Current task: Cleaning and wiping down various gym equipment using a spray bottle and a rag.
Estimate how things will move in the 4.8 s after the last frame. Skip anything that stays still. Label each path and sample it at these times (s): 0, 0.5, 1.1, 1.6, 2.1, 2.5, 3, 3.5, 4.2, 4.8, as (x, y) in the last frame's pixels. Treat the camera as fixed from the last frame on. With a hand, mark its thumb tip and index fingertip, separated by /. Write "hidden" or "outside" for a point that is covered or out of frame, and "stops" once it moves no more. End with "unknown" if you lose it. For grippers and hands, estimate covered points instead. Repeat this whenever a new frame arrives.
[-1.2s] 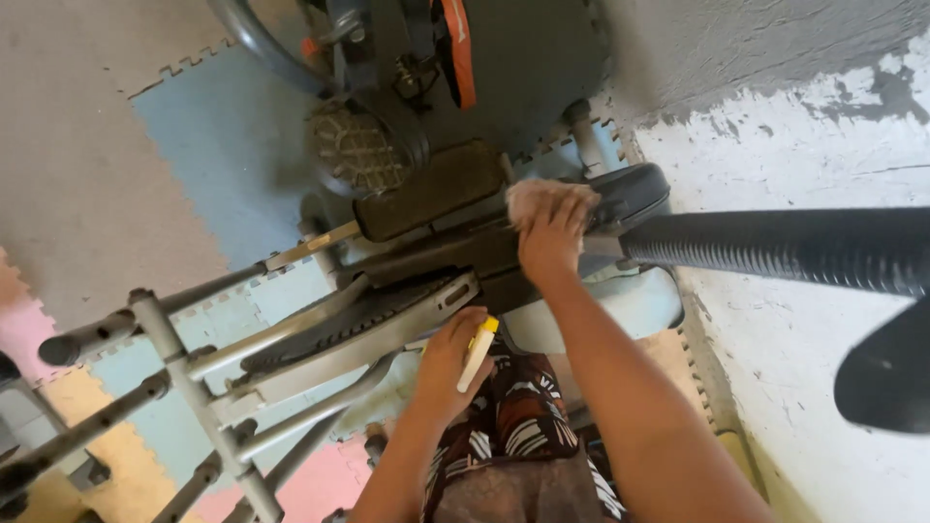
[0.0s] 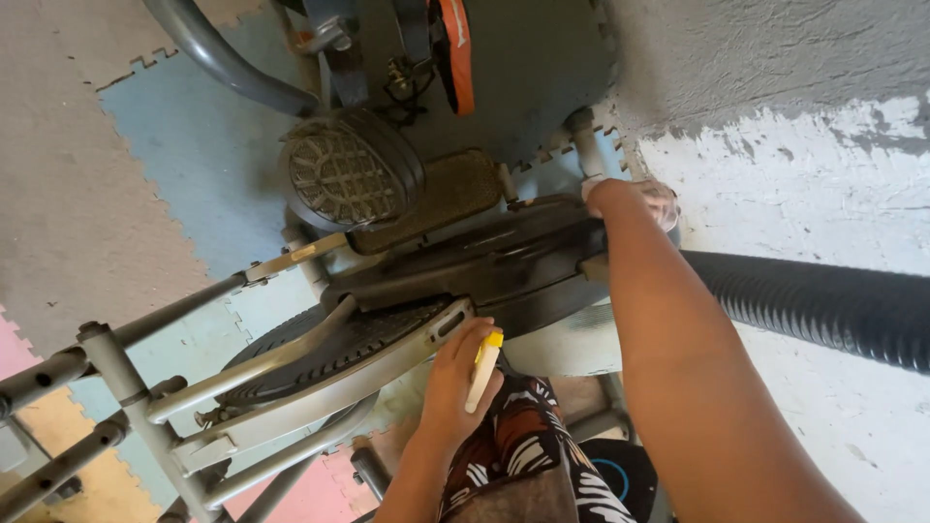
yellow and white spray bottle: (484, 369) (485, 388) (492, 407) (475, 404) (451, 402) (447, 423) (468, 430) (466, 435) (507, 414) (504, 414)
pale pink rag: (639, 200) (498, 248) (547, 236) (566, 213) (411, 259) (470, 235) (576, 240) (498, 282) (555, 332) (634, 332)
left hand: (498, 373)/(494, 331) (496, 389)/(489, 340) (504, 408)/(487, 363) (487, 405)/(461, 363) (464, 402)/(434, 360) (461, 421)/(429, 383) (484, 432)/(451, 393) (482, 434)/(447, 397) (535, 411)/(532, 379) (509, 429)/(524, 387)
right hand: (588, 189)/(618, 192) (492, 292)/(483, 263) (535, 289)/(529, 257) (559, 248)/(548, 219) (424, 274)/(405, 260) (500, 254)/(466, 248) (592, 279)/(566, 255) (530, 314)/(488, 298) (594, 325)/(570, 321) (633, 334)/(629, 325)

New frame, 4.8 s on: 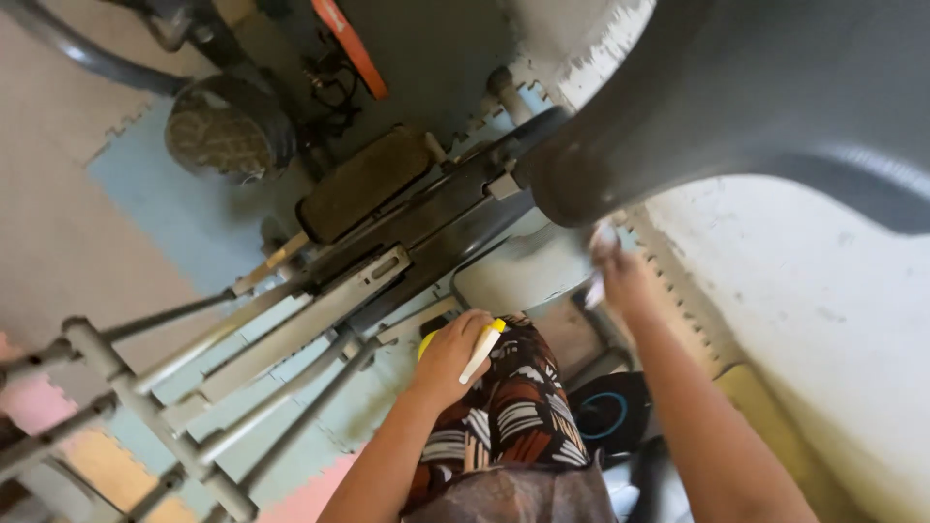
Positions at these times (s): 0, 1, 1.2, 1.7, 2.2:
yellow and white spray bottle: (477, 350) (470, 352) (471, 357) (474, 357) (460, 360)
pale pink rag: (602, 259) (632, 194) (551, 244) (622, 221) (478, 301)
left hand: (485, 362)/(489, 323) (483, 358)/(480, 320) (482, 358)/(479, 317) (483, 363)/(484, 323) (470, 363)/(467, 321)
right hand: (599, 260)/(598, 254) (616, 228)/(616, 198) (536, 281)/(529, 245) (611, 259)/(610, 240) (481, 316)/(484, 311)

